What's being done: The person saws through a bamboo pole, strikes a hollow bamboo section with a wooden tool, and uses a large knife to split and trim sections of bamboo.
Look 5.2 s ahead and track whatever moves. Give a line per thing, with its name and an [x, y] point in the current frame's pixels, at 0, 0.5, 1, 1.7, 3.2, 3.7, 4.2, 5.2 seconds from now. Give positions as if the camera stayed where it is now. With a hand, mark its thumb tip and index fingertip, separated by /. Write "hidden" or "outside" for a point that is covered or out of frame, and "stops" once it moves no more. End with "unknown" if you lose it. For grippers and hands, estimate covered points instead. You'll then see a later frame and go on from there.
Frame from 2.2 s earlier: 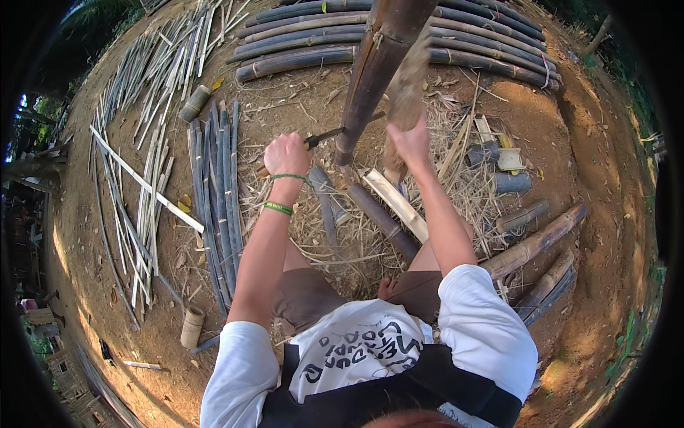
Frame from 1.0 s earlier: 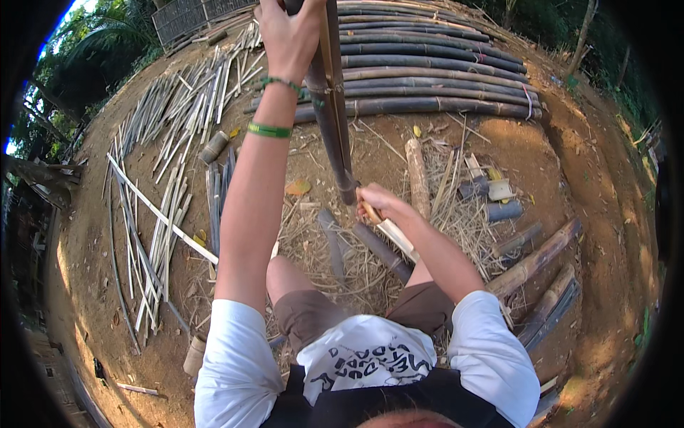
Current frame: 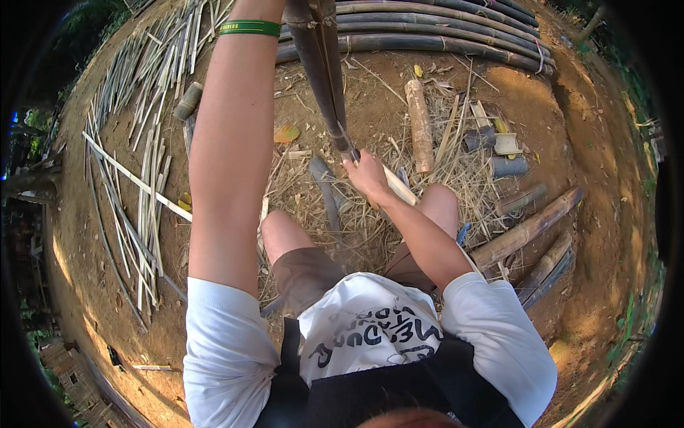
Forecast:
machete with wooden handle: [351, 148] [346, 162] [316, 149] [308, 123] [312, 130] [314, 126] [330, 154] [339, 174]
wooden log mallet: [419, 125] [419, 125] [419, 125] [419, 125] [373, 121] [449, 15] [372, 157] [368, 133]
dark bamboo length: [321, 64] [321, 60] [313, 51] [314, 56] [338, 72] [315, 78] [384, 59] [268, 152]
right hand: [346, 162]/[359, 165] [342, 180]/[347, 177] [298, 166]/[310, 168] [384, 140]/[408, 130] [380, 155]/[398, 126] [411, 24]/outside [354, 159]/[361, 154] [363, 150]/[380, 142]

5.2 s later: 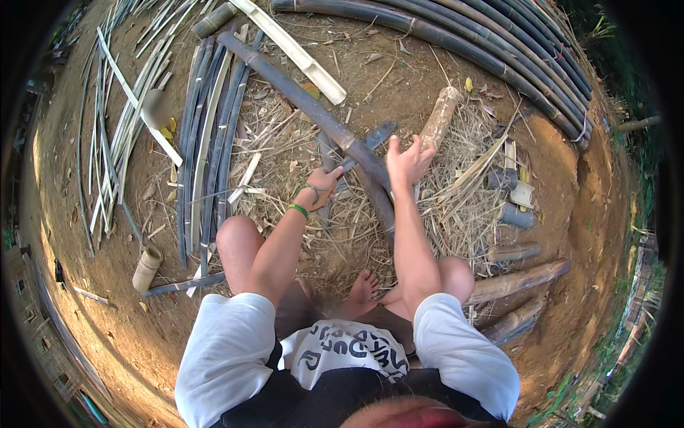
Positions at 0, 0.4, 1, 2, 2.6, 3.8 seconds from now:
machete with wooden handle: [356, 156] [390, 170] [386, 207] [380, 206] [385, 194] [362, 187]
dark bamboo length: [307, 105] [307, 105] [319, 102] [342, 102] [253, 118] [221, 101]
left hand: [344, 166]/[340, 182] [361, 167]/[355, 180] [335, 94]/[338, 101] [379, 119]/[352, 127] [256, 124]/[288, 108] [302, 103]/[293, 105]
right hand: [395, 143]/[415, 142] [361, 181]/[378, 182] [372, 229]/[386, 228] [361, 243]/[377, 240] [363, 242]/[384, 233] [357, 238]/[370, 231]

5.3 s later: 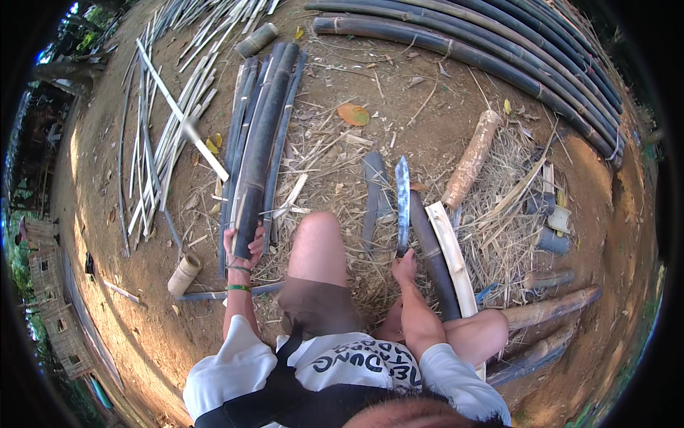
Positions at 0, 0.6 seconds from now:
machete with wooden handle: [403, 212] [405, 197]
split bamboo half: [261, 144] [317, 141]
left hand: [232, 228]/[259, 222] [275, 195]/[268, 184]
right hand: [393, 260]/[406, 252] [394, 239]/[400, 239]

